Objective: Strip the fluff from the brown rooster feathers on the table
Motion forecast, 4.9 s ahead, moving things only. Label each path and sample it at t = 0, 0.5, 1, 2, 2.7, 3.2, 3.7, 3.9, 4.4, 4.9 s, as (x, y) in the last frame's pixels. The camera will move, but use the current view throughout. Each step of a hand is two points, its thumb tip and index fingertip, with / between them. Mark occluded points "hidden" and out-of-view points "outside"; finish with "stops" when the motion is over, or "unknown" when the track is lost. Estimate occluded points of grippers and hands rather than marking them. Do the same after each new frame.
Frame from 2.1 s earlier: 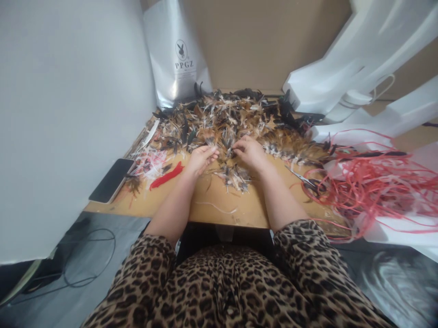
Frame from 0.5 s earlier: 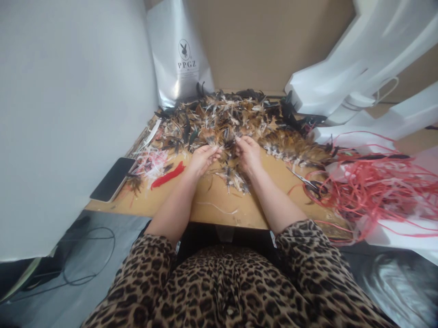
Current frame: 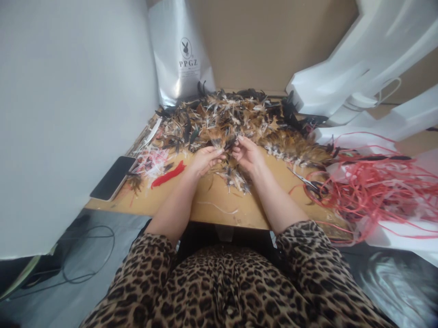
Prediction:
bunch of brown rooster feathers: (216, 141) (212, 137) (219, 140) (219, 140) (218, 140) (220, 139) (220, 139) (217, 138) (216, 139) (207, 137)
left hand: (223, 151)/(223, 151) (217, 145)/(217, 146) (223, 148)/(223, 149) (223, 150)/(222, 153) (222, 150)/(222, 151) (224, 151)/(223, 153) (225, 152)/(224, 155) (223, 148)/(222, 152) (221, 149)/(221, 151) (213, 144)/(213, 145)
right hand: (238, 138)/(241, 142) (242, 135)/(245, 140) (225, 146)/(229, 149) (224, 146)/(228, 151) (223, 146)/(228, 152) (222, 147)/(228, 153) (222, 147)/(227, 152) (222, 148)/(224, 147) (221, 153)/(223, 151) (230, 145)/(230, 146)

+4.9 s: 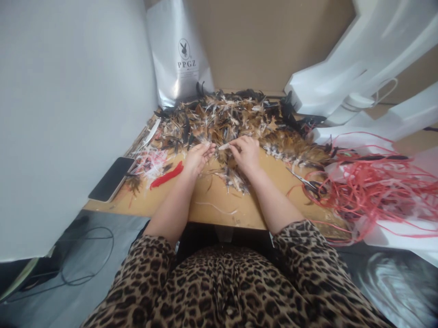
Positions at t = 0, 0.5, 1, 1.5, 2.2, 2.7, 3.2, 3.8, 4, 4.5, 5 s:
bunch of brown rooster feathers: (205, 138) (205, 138) (213, 140) (212, 138) (217, 139) (218, 139) (207, 135) (209, 136) (212, 137) stops
left hand: (211, 145)/(211, 145) (214, 145)/(214, 147) (221, 150)/(220, 152) (217, 146)/(217, 148) (220, 149)/(220, 151) (222, 150)/(221, 153) (211, 143)/(211, 146) (213, 145)/(212, 146) (215, 147)/(213, 149) (219, 149)/(217, 151) (219, 149)/(216, 151)
right hand: (229, 146)/(229, 146) (230, 147)/(228, 146) (230, 146)/(228, 144) (223, 145)/(224, 148) (223, 146)/(226, 149) (223, 146)/(224, 148) (227, 155)/(222, 152) (241, 135)/(245, 139) (243, 134)/(246, 139) (236, 137)/(239, 140) (234, 138)/(236, 141)

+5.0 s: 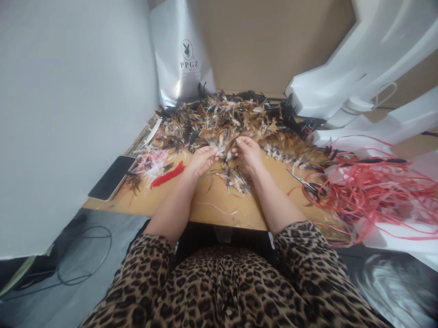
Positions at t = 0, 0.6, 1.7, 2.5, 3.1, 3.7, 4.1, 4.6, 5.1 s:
left hand: (220, 150)/(218, 151) (210, 145)/(210, 144) (221, 151)/(222, 151) (221, 152)/(221, 151) (224, 152)/(223, 154) (226, 151)/(224, 154) (227, 152)/(224, 157) (228, 153)/(224, 157) (222, 150)/(222, 151)
right hand: (235, 138)/(238, 142) (234, 139)/(235, 138) (229, 146)/(231, 147) (224, 147)/(227, 150) (223, 146)/(227, 150) (223, 148)/(227, 150) (223, 149)/(227, 152) (223, 149)/(226, 151) (222, 154)/(223, 148)

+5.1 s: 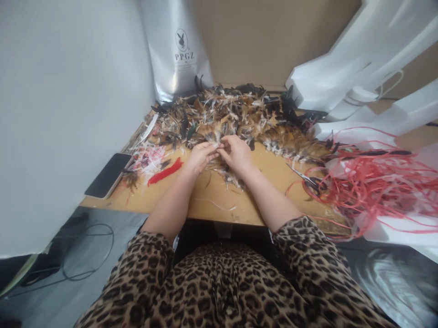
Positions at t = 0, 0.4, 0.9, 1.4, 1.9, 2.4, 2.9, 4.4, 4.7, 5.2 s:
bunch of brown rooster feathers: (214, 133) (210, 131) (202, 128) (209, 130) (215, 136) (220, 134) (219, 133) stops
left hand: (219, 145)/(219, 146) (215, 142)/(215, 143) (208, 138)/(208, 139) (214, 143)/(214, 144) (220, 148)/(220, 148) (223, 146)/(222, 147) (221, 146)/(221, 148) (216, 144)/(216, 144) (218, 148)/(219, 148) (218, 147)/(219, 147)
right hand: (220, 149)/(221, 142) (225, 145)/(227, 143) (231, 153)/(234, 155) (230, 144)/(232, 145) (224, 143)/(226, 144) (223, 142)/(226, 145) stops

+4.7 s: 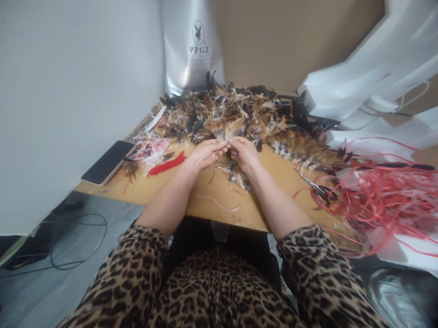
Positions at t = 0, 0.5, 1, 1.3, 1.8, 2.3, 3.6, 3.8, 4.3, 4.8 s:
bunch of brown rooster feathers: (225, 129) (226, 129) (228, 129) (227, 128) (229, 129) (208, 116) (209, 119) (210, 120) (213, 120) (219, 122)
left hand: (225, 144)/(226, 144) (225, 143)/(226, 143) (229, 143)/(228, 146) (229, 142)/(228, 146) (231, 145)/(229, 149) (214, 129)/(213, 132) (216, 131)/(215, 134) (216, 131)/(215, 134) (217, 133)/(217, 135) (221, 137)/(221, 138)
right hand: (228, 138)/(229, 141) (228, 138)/(233, 142) (229, 138)/(232, 142) (228, 139)/(232, 142) (229, 140)/(233, 143) (226, 158)/(224, 159) (234, 141)/(235, 139) (229, 145)/(230, 140) (242, 129)/(243, 133) (244, 131)/(246, 134)

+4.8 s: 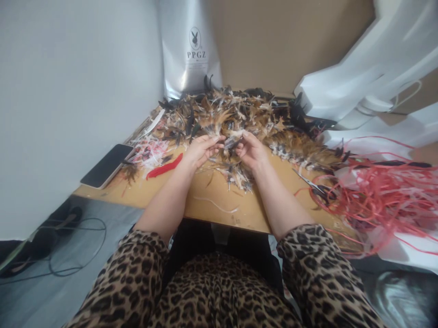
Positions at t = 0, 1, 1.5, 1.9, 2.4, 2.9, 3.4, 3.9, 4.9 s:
bunch of brown rooster feathers: (216, 124) (224, 130) (223, 131) (224, 131) (224, 132) (224, 130) (216, 125) (213, 124) (218, 129)
left hand: (219, 139)/(219, 139) (225, 143)/(223, 147) (224, 144)/(225, 145) (225, 144)/(226, 146) (226, 144)/(225, 149) (226, 144)/(225, 148) (219, 138)/(218, 143) (218, 137)/(217, 141) (222, 143)/(223, 145)
right hand: (241, 133)/(244, 135) (226, 150)/(229, 152) (231, 134)/(234, 140) (228, 137)/(231, 142) (227, 138)/(230, 142) (226, 140)/(229, 143) (235, 159)/(228, 157) (223, 155)/(223, 156) (232, 133)/(234, 138)

